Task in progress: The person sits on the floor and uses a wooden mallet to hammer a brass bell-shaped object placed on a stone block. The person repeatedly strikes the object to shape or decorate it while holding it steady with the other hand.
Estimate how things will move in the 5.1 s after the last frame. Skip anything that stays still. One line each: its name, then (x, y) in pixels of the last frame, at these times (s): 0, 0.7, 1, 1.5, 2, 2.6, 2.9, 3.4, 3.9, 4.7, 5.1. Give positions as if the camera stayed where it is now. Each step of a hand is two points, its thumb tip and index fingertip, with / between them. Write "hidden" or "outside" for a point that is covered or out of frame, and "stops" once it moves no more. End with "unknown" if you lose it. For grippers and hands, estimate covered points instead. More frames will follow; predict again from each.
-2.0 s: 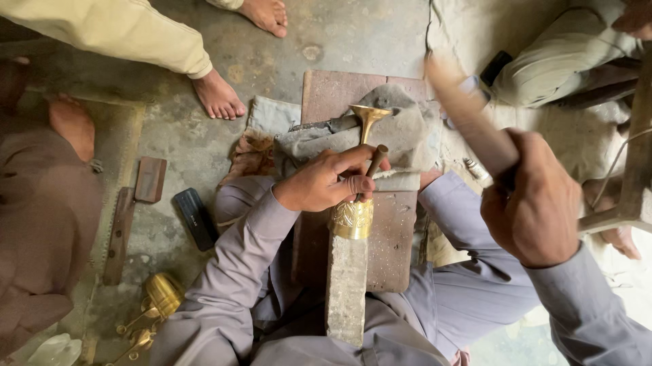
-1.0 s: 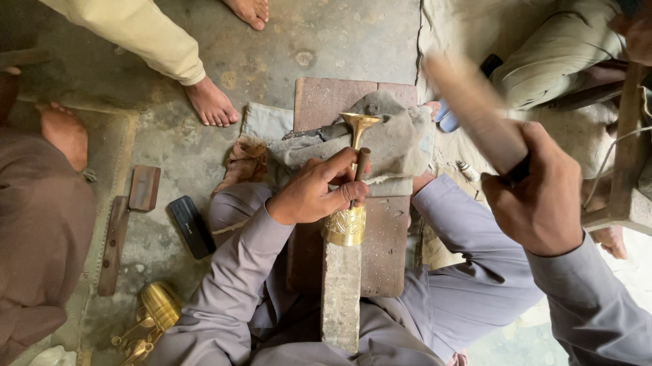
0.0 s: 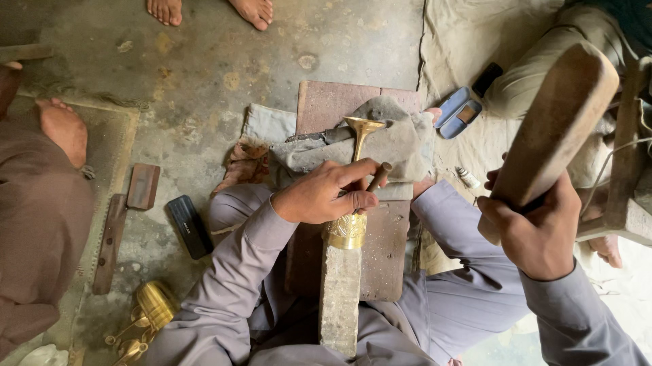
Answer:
wooden mallet stick: (548, 137) (496, 168) (518, 152) (474, 188) (497, 188) (478, 193) (498, 177) (497, 178) (498, 146) (491, 171) (492, 185)
small metal chisel: (378, 179) (389, 189) (382, 181) (387, 188) (380, 190) (381, 191) (381, 191) (371, 178) (374, 177) (394, 177) (401, 184)
left hand: (379, 199)/(381, 183) (381, 210)/(389, 190) (382, 204)/(381, 187) (384, 210)/(389, 181) (384, 210)/(383, 185) (382, 211)/(382, 188) (380, 210)/(378, 190) (376, 197)/(369, 182) (375, 196)/(370, 177) (390, 195)/(388, 180) (393, 200)/(396, 189)
right hand: (490, 200)/(513, 165) (484, 213)/(497, 192) (485, 210)/(504, 179) (496, 211)/(496, 180) (520, 217)/(531, 185) (498, 213)/(501, 180) (501, 218)/(513, 182) (522, 216)/(532, 176) (495, 191)/(510, 155) (492, 216)/(507, 180) (466, 234)/(480, 204)

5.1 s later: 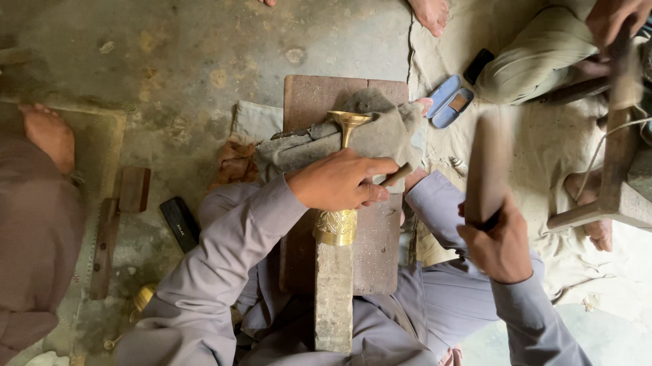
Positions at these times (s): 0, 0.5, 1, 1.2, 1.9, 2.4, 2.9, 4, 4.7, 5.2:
wooden mallet stick: (487, 175) (515, 163) (480, 187) (465, 197) (479, 184) (460, 201) (454, 253) (446, 213) (445, 217) (458, 218)
small metal chisel: (395, 177) (393, 172) (396, 179) (392, 174) (396, 175) (390, 176) (285, 203) (350, 206) (347, 208) (343, 213)
left hand: (388, 193)/(390, 182) (388, 191)/(386, 178) (388, 197)/(386, 187) (385, 192)/(391, 181) (389, 193)/(385, 184) (384, 192)/(385, 179) (308, 219)/(295, 202) (348, 225)/(348, 196) (349, 228)/(347, 201) (353, 231)/(337, 212)
right hand: (462, 225)/(476, 194) (483, 213)/(503, 182) (468, 226)/(473, 193) (486, 220)/(476, 191) (462, 223)/(470, 190) (474, 228)/(474, 200) (433, 272)/(446, 265) (472, 239)/(469, 198) (467, 239)/(472, 196) (478, 225)/(472, 196)

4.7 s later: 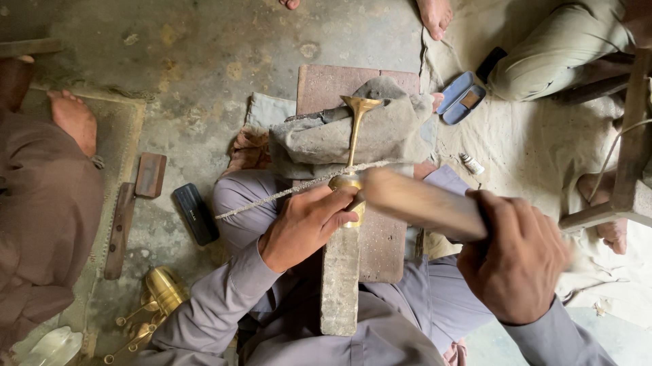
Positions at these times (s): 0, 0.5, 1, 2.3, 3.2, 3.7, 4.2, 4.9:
wooden mallet stick: (453, 211) (466, 214) (476, 224) (417, 205) (446, 260) (442, 263) (439, 259) (402, 277)
small metal chisel: (356, 200) (351, 205) (350, 205) (237, 205) hidden hidden hidden hidden
engraved brass goblet: (348, 178) (352, 184) (355, 183) (341, 189) stops
left hand: (357, 220)/(355, 193) (360, 224)/(345, 205) (358, 223)/(341, 208) (249, 212)/(247, 202) (228, 280)/(238, 262) outside outside (223, 316)/(211, 315)
right hand: (475, 234)/(481, 190) (487, 222)/(482, 192) (478, 218)/(484, 200) (392, 220)/(398, 210) (427, 251)/(443, 257) (419, 257)/(443, 259) (414, 262)/(438, 261) (426, 267)/(456, 229)

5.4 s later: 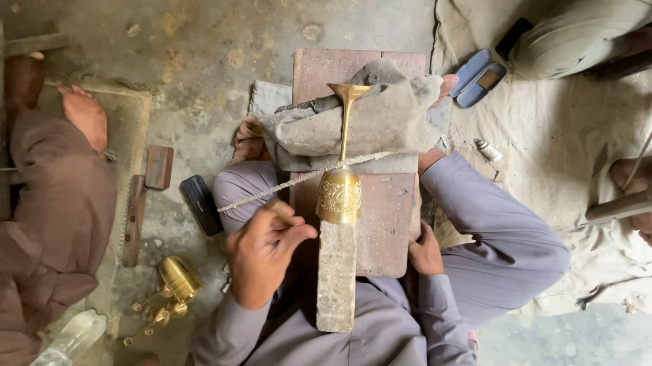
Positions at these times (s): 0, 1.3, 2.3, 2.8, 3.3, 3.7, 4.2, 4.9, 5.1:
wooden mallet stick: (415, 229) (490, 174) (486, 215) (483, 189) (476, 206) (472, 202) (473, 207) (464, 187) (402, 167)
small metal chisel: (282, 215) (378, 180) (369, 183) (370, 185) (366, 189) (363, 187) (359, 191) (357, 190) (322, 174)
engraved brass goblet: (341, 175) (349, 158) (354, 160) (352, 158) (352, 157) (354, 159) (357, 161) stops
left hand: (306, 222)/(293, 210) (373, 202)/(371, 179) (371, 201)/(364, 177) (369, 204)/(365, 179) (369, 204)/(363, 181) (368, 203)/(362, 179) (366, 207)/(360, 183) (363, 207)/(351, 192) (342, 189)/(331, 179)
right hand: (405, 234)/(419, 218) (499, 219)/(505, 172) (505, 229)/(506, 184) (498, 223)/(505, 174) (495, 224)/(496, 179) (492, 217)/(493, 179) (491, 211)/(498, 181) (482, 216)/(490, 170) (384, 204)/(410, 180)

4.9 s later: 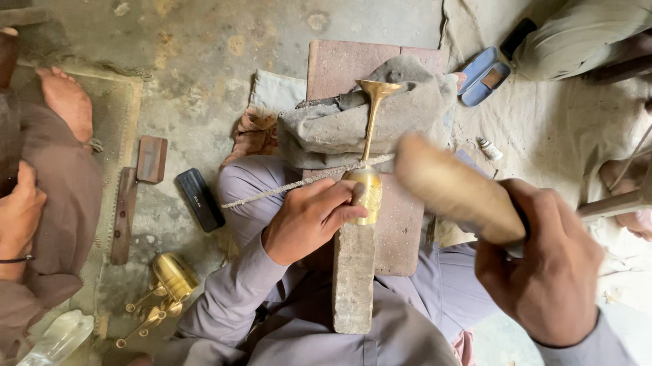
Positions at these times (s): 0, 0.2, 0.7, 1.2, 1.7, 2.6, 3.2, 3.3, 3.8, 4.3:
wooden mallet stick: (474, 198) (404, 171) (424, 179) (505, 188) (546, 176) (519, 211) (511, 221) (537, 195) (519, 223) (514, 224)
small metal chisel: (357, 194) (319, 176) (339, 173) (406, 184) (408, 182) (406, 191) (401, 196) (399, 193) (398, 196) (394, 200)
engraved brass goblet: (364, 175) (362, 172) (364, 168) (358, 166) (362, 165) (369, 171) (374, 171) (373, 170) (379, 168) (378, 172)
left hand: (362, 213)/(350, 195) (340, 192)/(328, 181) (356, 192)/(342, 170) (402, 205)/(407, 171) (402, 207)/(415, 167) (405, 214)/(404, 185) (400, 220)/(405, 186) (400, 220)/(402, 188) (399, 220)/(408, 188) (393, 224)/(401, 191)
right hand: (489, 228)/(502, 182) (385, 210)/(412, 185) (398, 204)/(407, 185) (488, 230)/(510, 193) (519, 228)/(546, 184) (527, 235)/(549, 190) (525, 241)/(542, 196) (534, 245)/(550, 197) (531, 239)/(546, 203) (531, 243)/(539, 198)

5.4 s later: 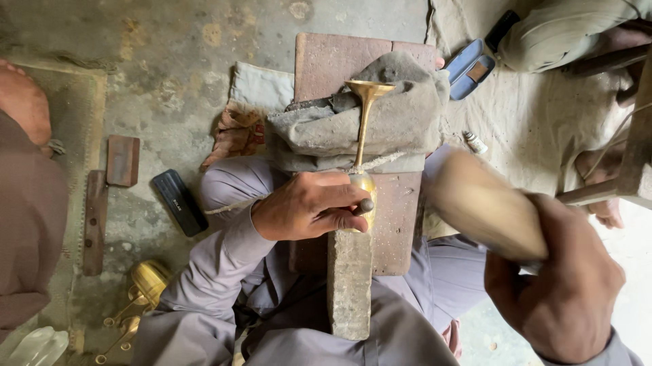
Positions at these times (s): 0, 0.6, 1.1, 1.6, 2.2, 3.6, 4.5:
wooden mallet stick: (494, 211) (413, 211) (433, 201) (493, 200) (500, 178) (506, 186) (488, 202)
small metal chisel: (362, 207) (303, 204) (295, 203) (401, 191) (405, 182) (404, 184) (403, 195)
engraved brass goblet: (358, 178) (346, 182) (344, 182) (342, 176) (339, 173) (342, 172) (346, 171)
left hand: (362, 235)/(358, 209) (322, 219)/(311, 211) (315, 215)/(303, 197) (402, 213)/(406, 174) (399, 204)/(396, 178) (397, 209)/(406, 172) (397, 217)/(403, 188)
right hand: (504, 247)/(507, 202) (399, 260)/(391, 215) (414, 235)/(414, 207) (462, 240)/(483, 214) (488, 220)/(501, 192) (488, 229)/(501, 199) (494, 232)/(505, 206)

